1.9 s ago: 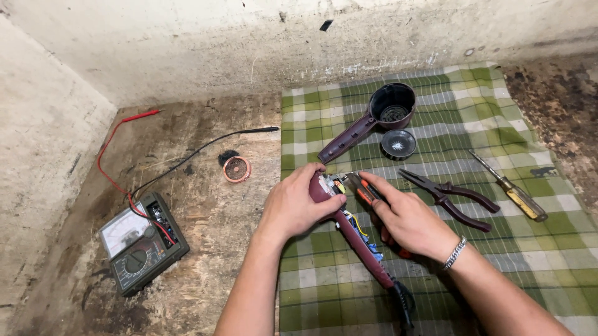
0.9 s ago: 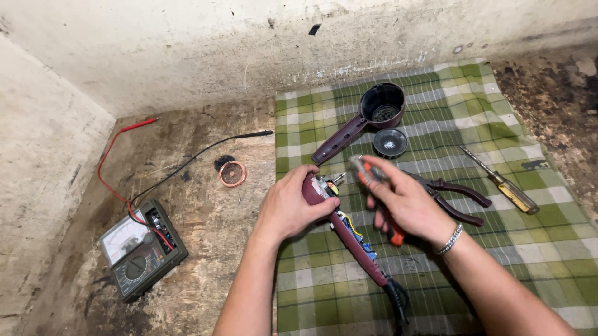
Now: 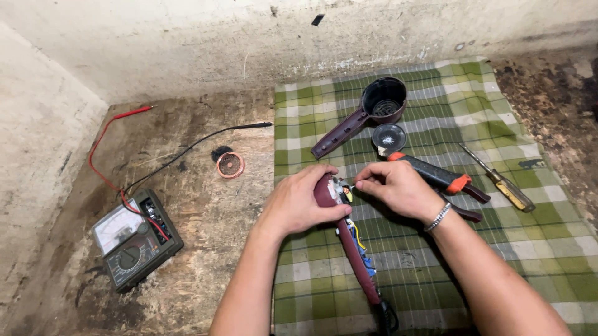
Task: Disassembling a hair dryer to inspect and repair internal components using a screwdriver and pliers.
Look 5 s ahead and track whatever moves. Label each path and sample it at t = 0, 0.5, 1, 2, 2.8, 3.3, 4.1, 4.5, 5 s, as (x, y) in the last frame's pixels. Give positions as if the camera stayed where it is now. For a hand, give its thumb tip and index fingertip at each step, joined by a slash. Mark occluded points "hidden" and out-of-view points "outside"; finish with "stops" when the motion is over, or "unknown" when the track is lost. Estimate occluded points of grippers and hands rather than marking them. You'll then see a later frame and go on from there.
left hand: (346, 211)/(335, 173) (345, 212)/(334, 173) (345, 214)/(335, 176) (344, 213)/(335, 176) (342, 215)/(333, 178) (344, 215)/(332, 176) (354, 228)/(324, 175) (347, 226)/(330, 162) (350, 224)/(335, 163)
right hand: (360, 186)/(356, 184) (361, 181)/(355, 178) (361, 190)/(362, 186) (362, 192)/(363, 193) (385, 162)/(383, 161) (436, 130)/(434, 129) outside (365, 174)/(369, 192) (381, 179)/(376, 177)

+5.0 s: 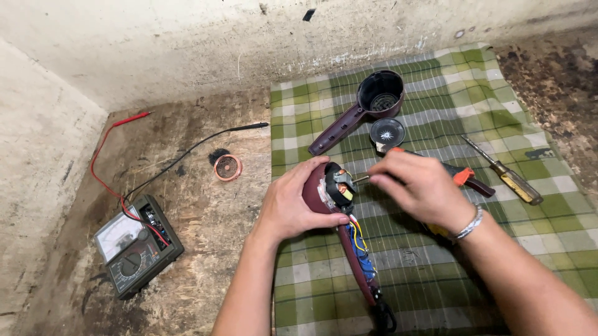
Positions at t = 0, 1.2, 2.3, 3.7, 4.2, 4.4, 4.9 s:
opened maroon hair dryer body with motor: (343, 217) (328, 202) (328, 202) (333, 206) (336, 210) (326, 206) (335, 204)
yellow and black screwdriver: (435, 227) (435, 227) (425, 184) (352, 188) (341, 161) (381, 154) (456, 141)
left hand: (346, 222)/(328, 161) (329, 186)/(317, 140) (347, 193)/(310, 145) (356, 195)/(328, 147) (354, 193)/(330, 148) (341, 190)/(315, 148) (353, 191)/(324, 146)
right hand: (376, 176)/(371, 173) (447, 145)/(455, 126) (439, 192)/(433, 178) (361, 199)/(336, 176) (335, 176)/(375, 180) (366, 167)/(347, 162) (448, 150)/(447, 145)

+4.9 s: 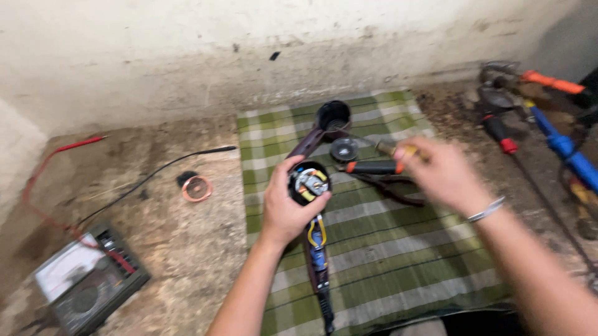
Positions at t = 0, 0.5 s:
yellow and black screwdriver: (400, 151) (384, 189)
right hand: (395, 159)/(393, 156) (517, 176)/(532, 169)

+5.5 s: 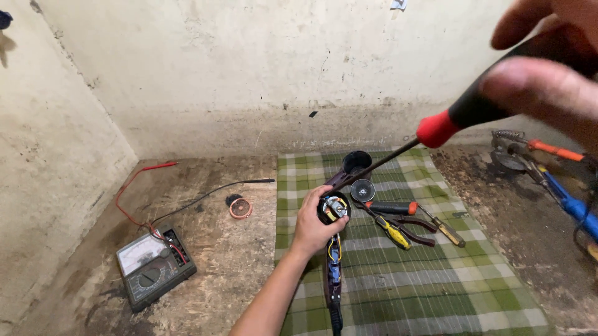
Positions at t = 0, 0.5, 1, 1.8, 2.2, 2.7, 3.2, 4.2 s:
long screwdriver with red and black handle: (453, 119) (465, 131) (475, 141) (444, 172) (403, 183) (381, 186) (359, 188) (392, 190)

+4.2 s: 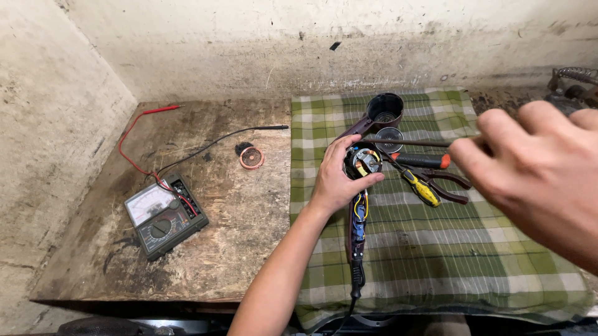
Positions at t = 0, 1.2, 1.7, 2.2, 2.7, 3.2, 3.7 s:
long screwdriver with red and black handle: (448, 144) (487, 191) stops
dark-handled needle-nose pliers: (435, 181) (435, 181) (435, 181) (435, 181) (441, 178) (469, 164) (450, 157)
right hand: (487, 143)/(491, 155) (356, 153)/(361, 151) (398, 140)/(397, 137) (435, 185)/(430, 178) (445, 192)/(444, 179) (472, 157)/(481, 163) (451, 160)/(470, 169)

